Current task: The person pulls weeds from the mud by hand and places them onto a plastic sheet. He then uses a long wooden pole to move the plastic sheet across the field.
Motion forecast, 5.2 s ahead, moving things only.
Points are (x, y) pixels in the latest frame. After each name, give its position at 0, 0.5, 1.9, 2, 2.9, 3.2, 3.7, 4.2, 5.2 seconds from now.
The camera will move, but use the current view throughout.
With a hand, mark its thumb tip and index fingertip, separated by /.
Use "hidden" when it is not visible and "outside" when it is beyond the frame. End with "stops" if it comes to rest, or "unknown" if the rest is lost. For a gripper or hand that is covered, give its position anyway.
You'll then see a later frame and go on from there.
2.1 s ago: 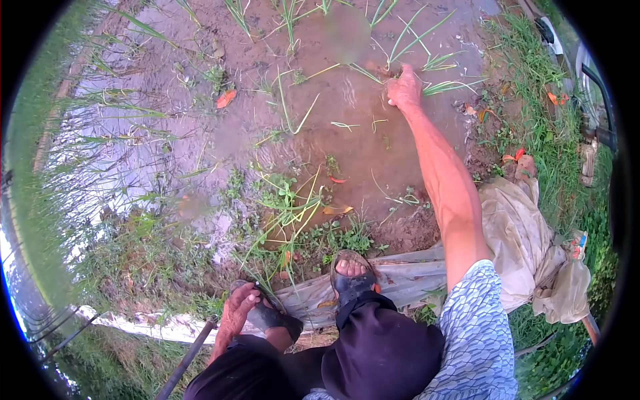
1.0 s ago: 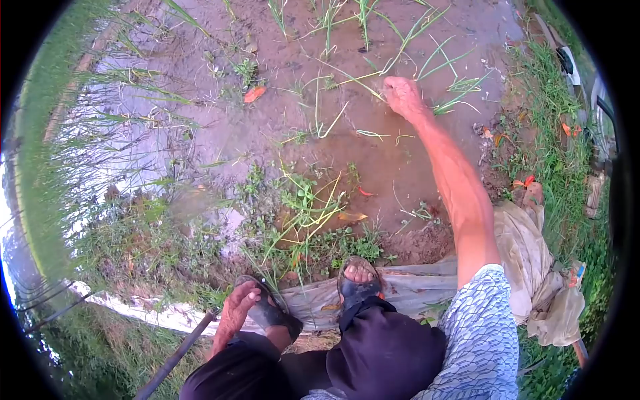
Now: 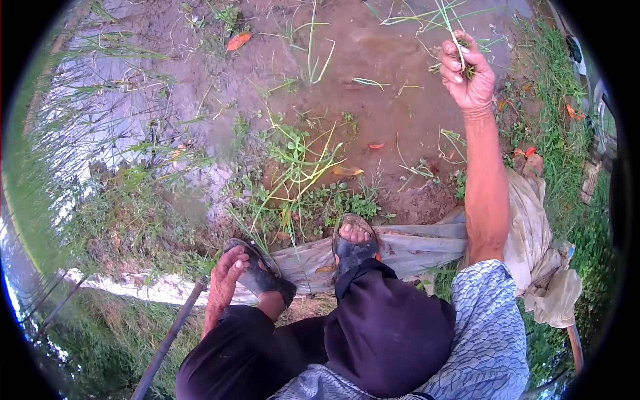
bunch of green weeds: (458, 55) (405, 100) (356, 119) (345, 115) (311, 112) (287, 104) (334, 85) (308, 77) (294, 37)
left hand: (242, 264)/(241, 252) (250, 259)/(248, 246) (253, 258)/(250, 245) (252, 258)/(250, 245) (248, 261)/(247, 248) (246, 262)/(245, 249) (246, 263)/(245, 250) (242, 264)/(243, 250) (228, 273)/(229, 259)
right hand: (465, 49)/(459, 39) (411, 104)/(408, 91) (363, 122)/(362, 115) (355, 118)/(351, 112) (315, 114)/(314, 107) (294, 97)/(289, 84) (338, 86)/(336, 75) (311, 72)/(306, 67) (294, 35)/(290, 30)

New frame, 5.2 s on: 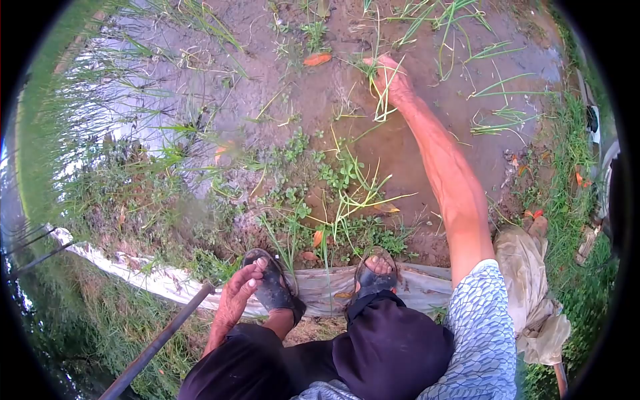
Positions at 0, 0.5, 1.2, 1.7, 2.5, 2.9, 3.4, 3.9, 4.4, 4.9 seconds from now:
bunch of green weeds: (370, 72) (387, 58) (395, 82) (451, 104) (456, 76) (445, 68) (438, 47) (443, 36) (436, 26) (438, 57)
left hand: (256, 282)/(256, 268) (248, 282)/(249, 271) (220, 326)/(221, 318) (146, 348)/(136, 340) unknown
right hand: (371, 71)/(368, 65) (391, 58)/(391, 51) (406, 94)/(404, 91) (444, 108)/(444, 107) (460, 77)/(468, 66) (448, 67)/(449, 60) (441, 50)/(441, 44) (446, 41)/(444, 34) (441, 32)/(439, 25) (447, 58)/(445, 52)

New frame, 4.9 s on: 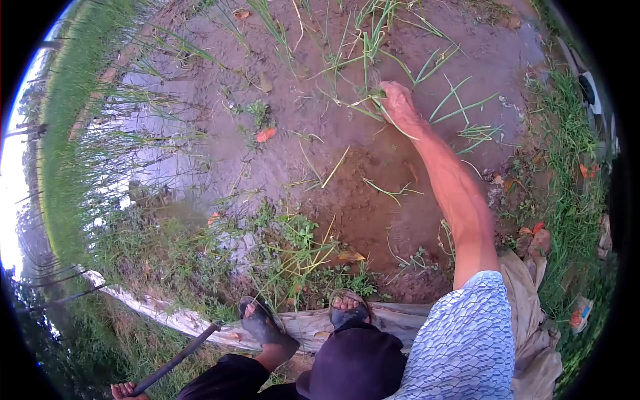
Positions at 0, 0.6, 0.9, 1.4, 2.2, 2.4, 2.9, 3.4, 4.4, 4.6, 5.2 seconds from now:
bunch of green weeds: (378, 96) (389, 104) (375, 60) (389, 99) (369, 143) (347, 137) (311, 106) (311, 100) (309, 70) (305, 74) (268, 128)
right hand: (387, 94)/(385, 87) (402, 107)/(393, 94) (384, 69)/(378, 50) (393, 104)/(392, 96) (374, 152)/(371, 142) (358, 136)/(350, 127) (321, 108)/(316, 101) (314, 105)/(318, 99) (312, 74)/(316, 71) (306, 76)/(309, 71) (275, 130)/(274, 117)

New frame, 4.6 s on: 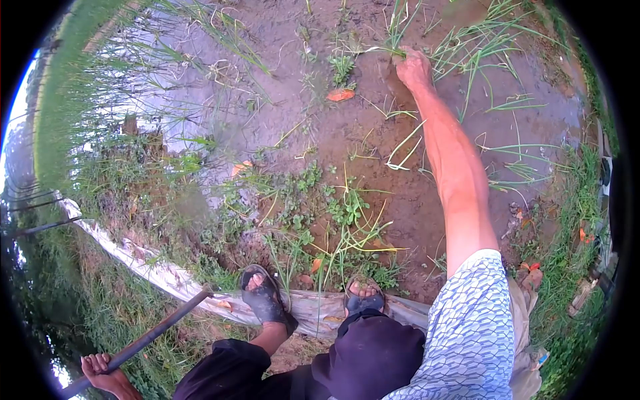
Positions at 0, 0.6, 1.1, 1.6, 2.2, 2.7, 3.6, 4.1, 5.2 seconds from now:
bunch of green weeds: (396, 53) (347, 89) (344, 65) (342, 60) (316, 107) (306, 109) (341, 96) (292, 92) (298, 63)
right hand: (398, 56)/(400, 52) (354, 94)/(356, 80) (350, 71)/(345, 61) (344, 65)/(351, 60) (328, 114)/(320, 99) (320, 105)/(310, 98) (349, 102)/(347, 89) (306, 94)/(305, 87) (310, 60)/(311, 53)

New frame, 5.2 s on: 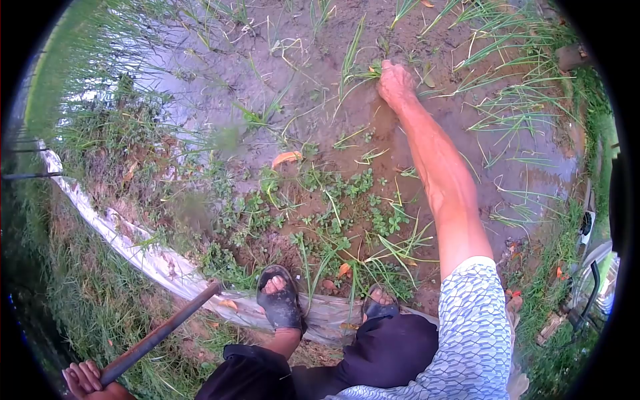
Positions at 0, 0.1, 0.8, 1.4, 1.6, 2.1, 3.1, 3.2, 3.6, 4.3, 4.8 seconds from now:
bunch of green weeds: (373, 72) (371, 70) (398, 60) (414, 51) (399, 58) (405, 56) (426, 68) (420, 74) (409, 120) (394, 120) (377, 120)
right hand: (387, 74)/(388, 67) (386, 72)/(385, 67) (410, 68)/(410, 61) (411, 67)/(412, 64) (405, 70)/(404, 62) (409, 69)/(404, 60) (411, 54)/(410, 52) (414, 91)/(412, 89) (421, 127)/(421, 120) (382, 134)/(388, 133) (375, 130)/(376, 129)

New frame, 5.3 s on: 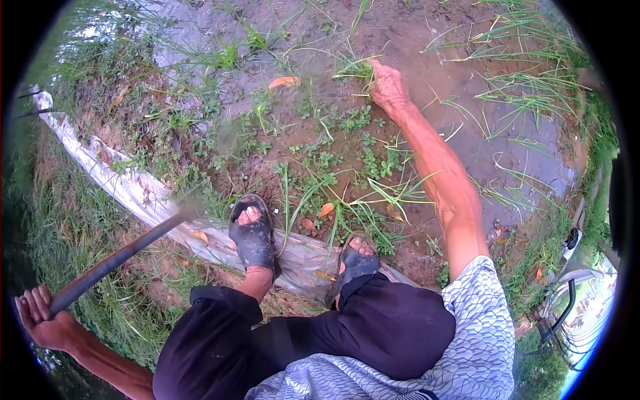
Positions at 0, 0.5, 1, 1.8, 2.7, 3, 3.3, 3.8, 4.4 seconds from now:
bunch of green weeds: (360, 70) (345, 68) (381, 62) (359, 126) (328, 164) (373, 74) hidden hidden hidden
long wooden pole: (111, 262) (110, 262) (111, 262) (111, 260) (107, 263) (99, 270) (92, 276) (117, 262) (117, 262)
right hand: (376, 77)/(368, 65) (351, 77)/(351, 66) (374, 75)/(375, 75) (368, 130)/(361, 122) (349, 168)/(355, 166) (353, 78)/(356, 79) (132, 143)/(142, 141) (383, 182)/(381, 174) (391, 149)/(390, 143)

